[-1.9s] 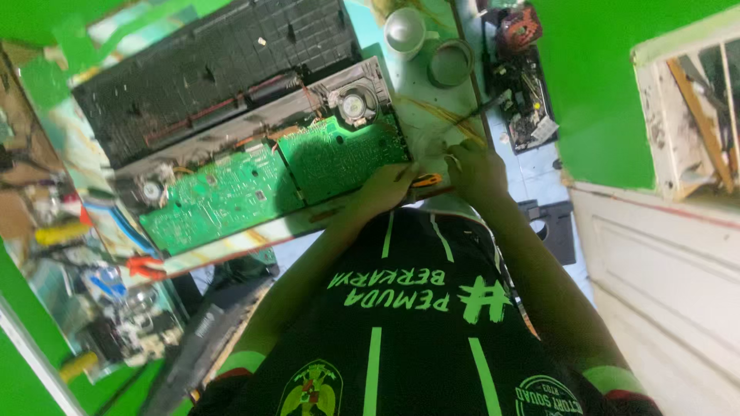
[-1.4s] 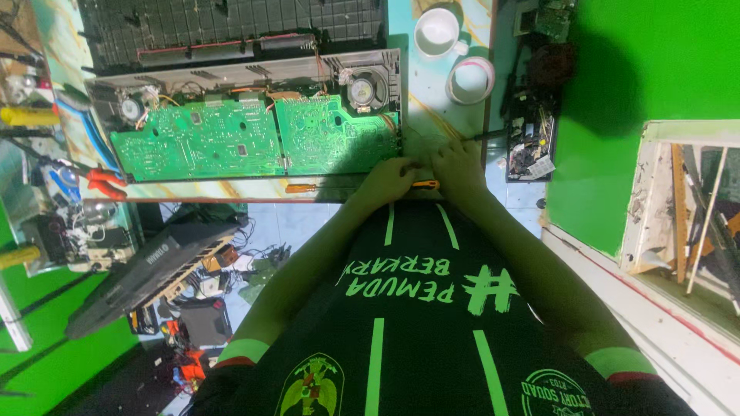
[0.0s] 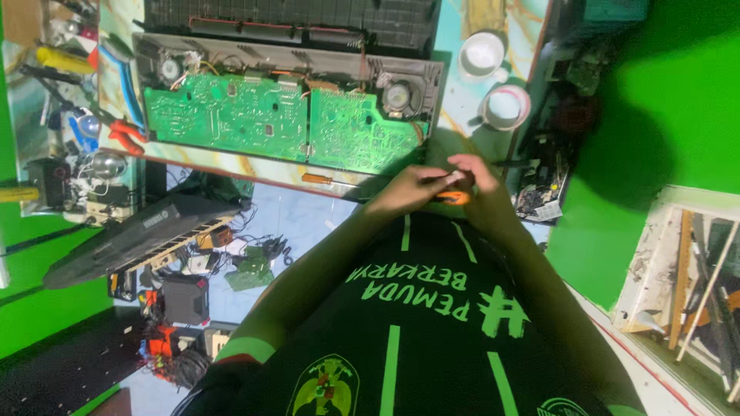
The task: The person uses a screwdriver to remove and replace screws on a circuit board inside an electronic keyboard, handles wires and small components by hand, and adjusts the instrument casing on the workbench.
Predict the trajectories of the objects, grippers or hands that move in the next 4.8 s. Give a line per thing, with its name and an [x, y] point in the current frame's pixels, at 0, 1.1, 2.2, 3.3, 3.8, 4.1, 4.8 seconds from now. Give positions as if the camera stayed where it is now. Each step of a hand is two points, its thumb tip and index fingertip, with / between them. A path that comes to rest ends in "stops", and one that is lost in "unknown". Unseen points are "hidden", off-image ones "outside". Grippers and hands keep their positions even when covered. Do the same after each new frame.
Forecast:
long screwdriver with orange and black handle: [444, 196] [446, 172] [480, 236] [472, 268] [479, 270] [480, 274] [487, 266]
left hand: [454, 182]/[456, 184] [403, 170]/[399, 172] [379, 198]/[378, 193] [368, 188]/[374, 178] [363, 175]/[370, 171] [363, 175]/[373, 170] [367, 173]/[379, 171]
right hand: [457, 186]/[455, 162] [453, 174]/[464, 158] [395, 217]/[394, 204] [400, 212]/[399, 203] [404, 213]/[407, 203] [404, 212]/[410, 205] [409, 208]/[412, 203]

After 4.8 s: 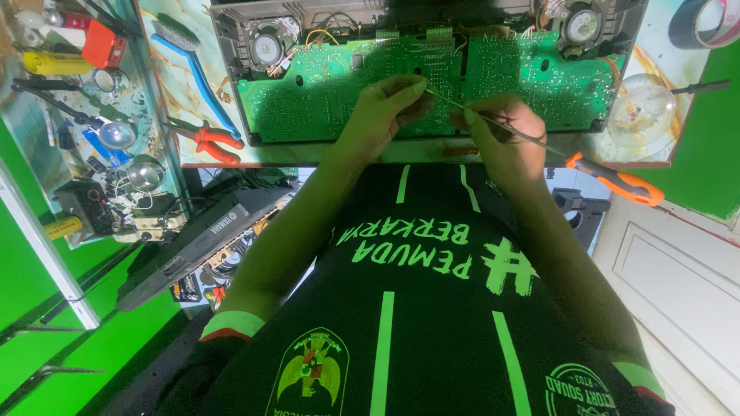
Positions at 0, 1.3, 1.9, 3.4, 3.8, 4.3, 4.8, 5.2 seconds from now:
long screwdriver with orange and black handle: [580, 163] [569, 154] [558, 149] [506, 99] [488, 121] [510, 43] outside [481, 10]
small metal screw: [425, 89] [461, 74] hidden hidden hidden hidden hidden hidden
left hand: [414, 87]/[426, 82] [433, 97]/[439, 69] [438, 100]/[450, 80] [461, 103]/[464, 67] [480, 118]/[491, 93] [497, 53]/[510, 31] [486, 24]/outside [462, 33]/[470, 11]
right hand: [471, 116]/[474, 109] [494, 102]/[497, 100] [489, 101]/[493, 101] [471, 92]/[466, 94] [463, 105]/[465, 102] [552, 52]/[539, 17] [495, 9]/outside [462, 22]/outside

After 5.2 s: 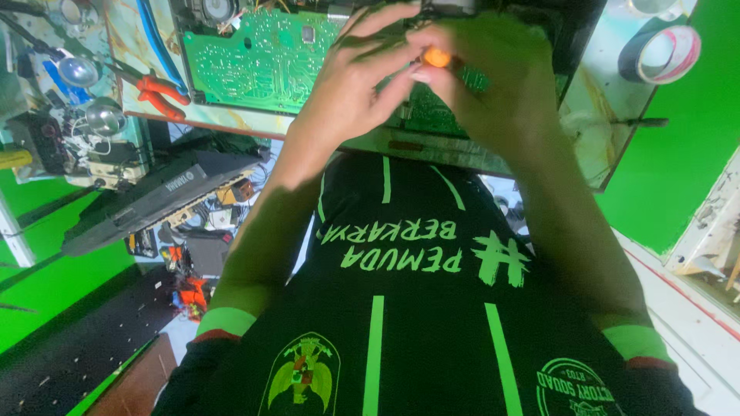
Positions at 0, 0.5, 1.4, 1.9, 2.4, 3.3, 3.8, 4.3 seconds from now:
long screwdriver with orange and black handle: [435, 55] [420, 55] [416, 50] [419, 46] [424, 45] [423, 40] hidden hidden
left hand: [418, 70]/[427, 51] [424, 73]/[420, 38] [429, 58]/[422, 38] [413, 53]/[416, 39] [423, 58]/[426, 40] [423, 56]/[426, 39] [427, 52]/[427, 40] unknown
right hand: [411, 67]/[415, 29] [405, 69]/[429, 29] [432, 59]/[420, 51] [427, 66]/[441, 50] [446, 52]/[438, 49] [441, 56]/[444, 47] [436, 53]/[439, 46] [508, 96]/[502, 88]

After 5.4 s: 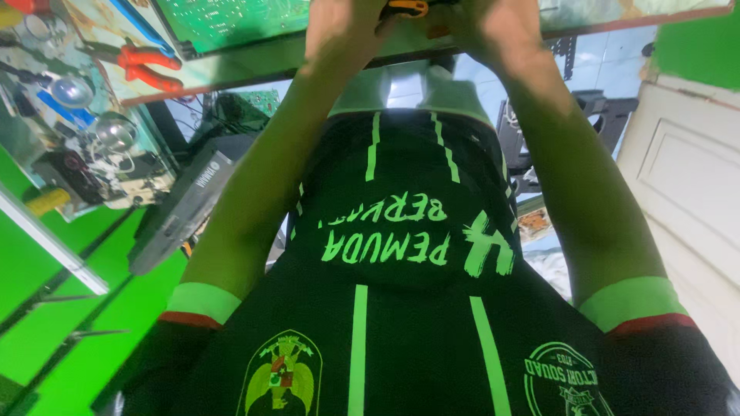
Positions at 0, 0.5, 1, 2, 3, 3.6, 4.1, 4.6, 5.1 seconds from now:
long screwdriver with orange and black handle: [393, 7] outside [406, 11] [378, 76] [418, 49] [475, 0] outside [583, 54] [592, 91]
left hand: [398, 22]/outside [398, 8]/outside [403, 19]/outside [376, 81]/[372, 57] [412, 30]/[406, 21] [447, 25]/[447, 10] [422, 21]/outside [418, 22]/outside [438, 24]/outside

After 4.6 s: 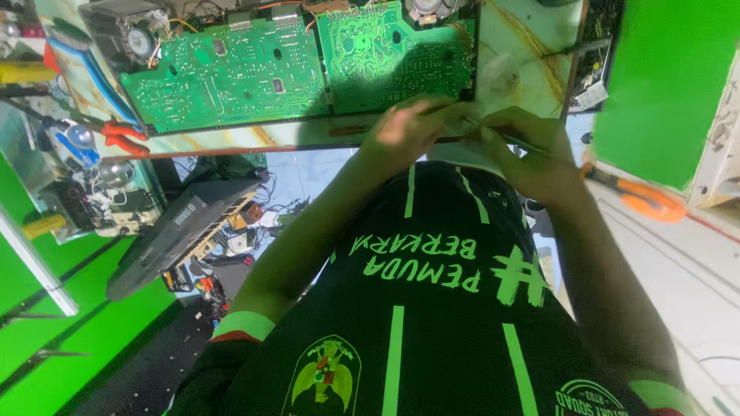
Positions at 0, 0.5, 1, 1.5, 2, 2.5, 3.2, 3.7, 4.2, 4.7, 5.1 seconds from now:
long screwdriver with orange and black handle: [590, 171] [596, 198] [616, 158] [632, 148] [643, 141] [645, 141] [644, 141] [673, 140] [674, 147] [729, 57] [729, 66]
small metal screw: hidden hidden hidden hidden hidden hidden hidden [490, 85] [499, 77] [506, 90] [510, 86]
left hand: [440, 123]/[457, 105] [458, 127]/[470, 109] [481, 97]/[480, 91] [470, 99]/[465, 92] [465, 99]/[466, 89] [479, 88]/[478, 76] [491, 92]/[493, 85] [479, 82]/[486, 77] [482, 83]/[491, 70] [497, 96]/[502, 86] [499, 92]/[502, 79]
right hand: [491, 137]/[486, 128] [505, 145]/[507, 133] [533, 121]/[539, 111] [539, 118]/[541, 109] [544, 115]/[547, 107] [543, 118]/[545, 109] [537, 115]/[540, 105] [537, 106]/[544, 99] [541, 101]/[550, 96] [551, 83]/[548, 79] [554, 82]/[551, 76]

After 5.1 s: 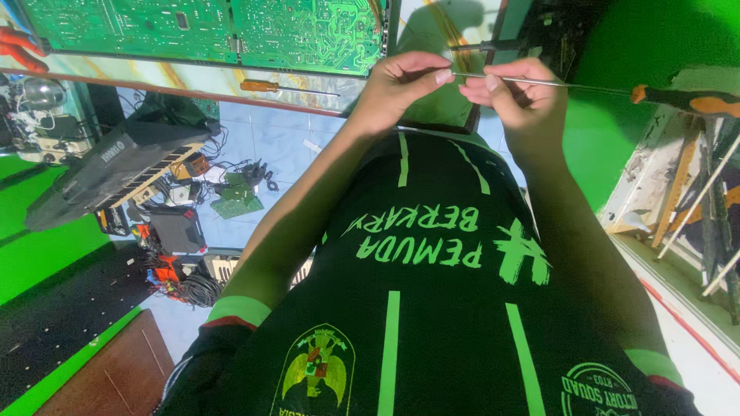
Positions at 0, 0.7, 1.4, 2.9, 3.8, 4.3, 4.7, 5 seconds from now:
long screwdriver with orange and black handle: [641, 94] [641, 96] [621, 128] [554, 151] [490, 157] [500, 136] [489, 123] [477, 148]
left hand: [441, 79]/[448, 66] [437, 69]/[449, 54] [377, 79]/outside [425, 94]/[435, 45] [426, 95]/[439, 44] [429, 95]/[440, 43] [444, 100]/[462, 33] [470, 148]/[498, 120]
right hand: [491, 77]/[490, 70] [495, 75]/[493, 69] [496, 89]/[496, 84] [474, 93]/[477, 88] [456, 98]/[455, 83] [461, 86]/[461, 76] [464, 84]/[460, 79] [457, 102]/[458, 93]

